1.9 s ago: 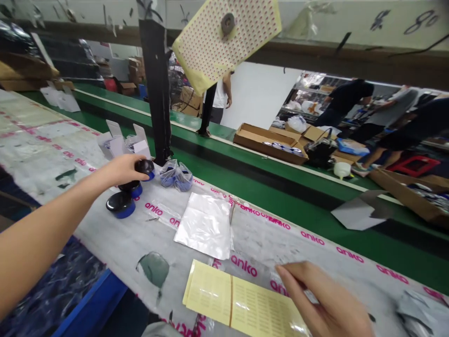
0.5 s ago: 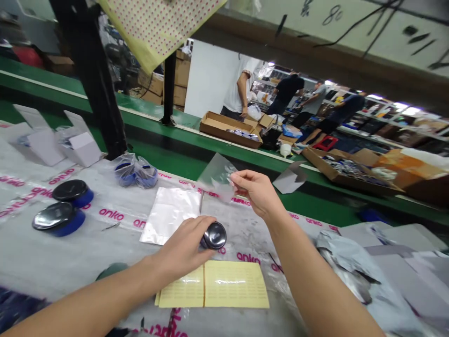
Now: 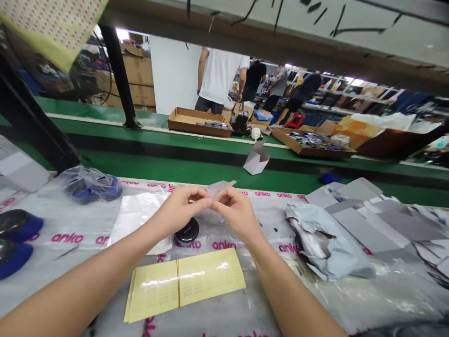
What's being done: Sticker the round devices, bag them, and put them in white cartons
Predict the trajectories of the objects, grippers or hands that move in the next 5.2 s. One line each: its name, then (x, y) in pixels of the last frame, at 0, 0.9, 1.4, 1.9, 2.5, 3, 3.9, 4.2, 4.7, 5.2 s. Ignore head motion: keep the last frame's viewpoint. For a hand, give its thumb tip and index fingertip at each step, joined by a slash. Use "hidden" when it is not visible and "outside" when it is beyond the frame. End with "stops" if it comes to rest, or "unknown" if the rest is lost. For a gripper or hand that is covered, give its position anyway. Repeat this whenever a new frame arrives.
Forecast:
round blue and black device: (187, 232) (187, 232) (187, 232) (189, 227) (208, 209) (210, 210) (207, 216) (211, 215) (207, 213) (206, 202)
clear plastic bag: (219, 190) (214, 186) (201, 198) (184, 177) (198, 189) (202, 190) (199, 204) (202, 207) (209, 200) (204, 197)
left hand: (213, 199)/(212, 202) (206, 192)/(198, 194) (198, 188)/(193, 191) (175, 182)/(166, 176) (193, 188)/(190, 193) (198, 202)/(202, 202) (200, 203)/(204, 206) (200, 208)/(208, 208) (196, 208)/(206, 204) (194, 200)/(196, 202)
right hand: (205, 201)/(216, 204) (204, 199)/(208, 199) (213, 189)/(212, 197) (183, 244)/(183, 214) (197, 223)/(204, 197) (197, 219)/(212, 193) (196, 220)/(206, 202) (198, 213)/(204, 199) (207, 202)/(209, 199) (204, 209)/(211, 202)

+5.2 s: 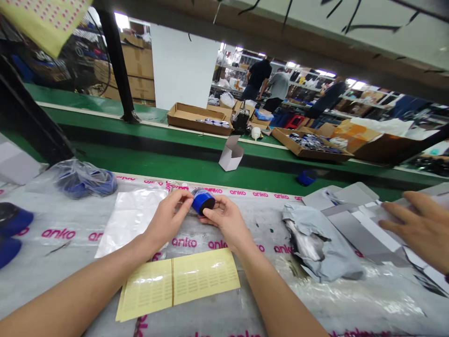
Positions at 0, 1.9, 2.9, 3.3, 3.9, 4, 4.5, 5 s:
round blue and black device: (203, 201) (210, 212) (223, 203) (234, 162) (193, 155) (193, 155) (185, 155) (175, 155)
round blue and black device: (7, 251) (7, 251) (7, 251) (7, 251) (7, 251) (7, 251) (7, 251) outside
clear plastic bag: (202, 197) (212, 210) (224, 199) (233, 161) (192, 154) (192, 154) (184, 154) (175, 154)
small white carton: (231, 155) (231, 155) (225, 162) (201, 159) (194, 158) (194, 158) (188, 159) (175, 155)
left hand: (191, 199)/(193, 201) (204, 166)/(194, 144) (213, 173)/(219, 149) (198, 171)/(197, 155) (192, 172)/(192, 155) (191, 171)/(193, 154) (187, 166)/(187, 158) outside
right hand: (201, 209)/(208, 202) (207, 225)/(199, 203) (220, 221)/(213, 199) (224, 172)/(231, 155) (193, 161)/(194, 154) (190, 164)/(193, 157) (184, 176)/(181, 160) (172, 194)/(172, 186)

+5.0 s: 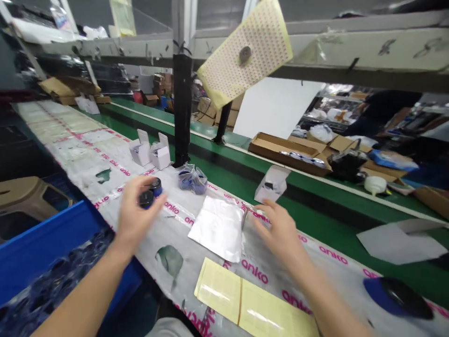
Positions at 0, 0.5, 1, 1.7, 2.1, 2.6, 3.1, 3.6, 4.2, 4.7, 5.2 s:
round blue and black device: (147, 198) (187, 198) (214, 178) (230, 189) (273, 240) (284, 247) (284, 247) (284, 247) (314, 247) (304, 245) (307, 244)
clear plastic bag: hidden (219, 222) (207, 217) (263, 203) (328, 246) (327, 228) (326, 226) (296, 209) (305, 214) (308, 219) (309, 226)
left hand: (170, 197)/(158, 179) (200, 210)/(186, 180) (239, 191)/(227, 169) (239, 199)/(228, 176) (273, 252)/(278, 226) (319, 230)/(305, 234) (322, 232)/(295, 226) (287, 200)/(276, 196) (295, 218)/(281, 215) (298, 222)/(294, 222) (287, 226)/(296, 228)
right hand: (254, 214)/(254, 206) (232, 232)/(230, 223) (234, 205)/(234, 201) (283, 203)/(281, 206) (329, 241)/(335, 235) (313, 242)/(314, 239) (307, 231)/(305, 232) (301, 232)/(295, 231) (299, 257)/(314, 228) (289, 252)/(319, 223) (293, 245)/(310, 235)

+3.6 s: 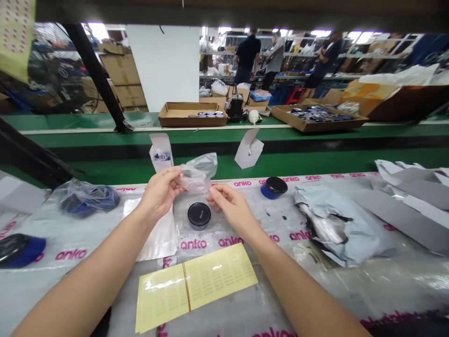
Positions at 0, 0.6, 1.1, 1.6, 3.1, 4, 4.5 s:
round blue and black device: (199, 215) (215, 202) (214, 201) (216, 199) (212, 210) (248, 189) (238, 189)
clear plastic bag: (198, 174) (204, 175) (207, 178) (211, 183) (211, 206) (246, 188) (236, 189)
small white carton: (248, 151) (248, 151) (248, 151) (248, 151) (248, 151) (233, 153) (227, 154)
left hand: (186, 171)/(180, 171) (198, 184)/(190, 187) (201, 186)/(202, 187) (197, 194)/(205, 191) (210, 193)/(205, 193) unknown
right hand: (206, 194)/(207, 192) (208, 220)/(211, 184) (206, 216)/(217, 176) (207, 208)/(216, 189) (220, 193)/(221, 192) (244, 194)/(245, 180) (233, 195)/(235, 161)

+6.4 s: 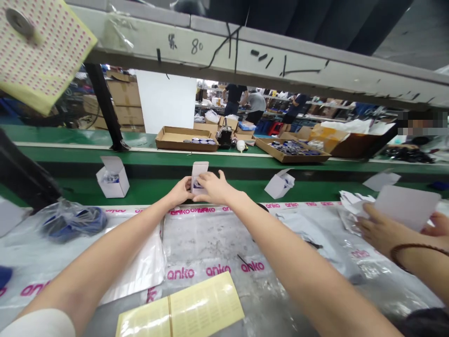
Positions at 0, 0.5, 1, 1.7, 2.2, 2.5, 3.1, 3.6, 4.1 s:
round blue and black device: (199, 184) (198, 184) (192, 172) (175, 173) stops
round blue and black device: (4, 277) (4, 277) (4, 277) outside (118, 212) (106, 218) (143, 225) (182, 228) (176, 232)
clear plastic bag: (199, 183) (198, 183) (192, 171) hidden hidden hidden hidden hidden hidden
clear plastic bag: hidden hidden hidden (127, 268) (127, 268) (123, 265) (173, 235) (213, 199) (184, 202)
small white carton: (199, 182) (198, 183) (191, 173) (175, 174) stops
left hand: (199, 198)/(197, 180) (196, 196)/(193, 180) (190, 184)/(190, 177) (3, 278)/outside (135, 215)/(118, 190) (128, 221)/(106, 198) (154, 234)/(146, 205) (186, 222)/(190, 215) (183, 206)/(181, 213)
right hand: (194, 194)/(194, 180) (204, 173)/(201, 167) (208, 222)/(205, 217) (196, 233)/(192, 229) (141, 230)/(141, 224) (143, 223)/(146, 228) (187, 204)/(201, 196) (224, 196)/(231, 194) (197, 224)/(181, 225)

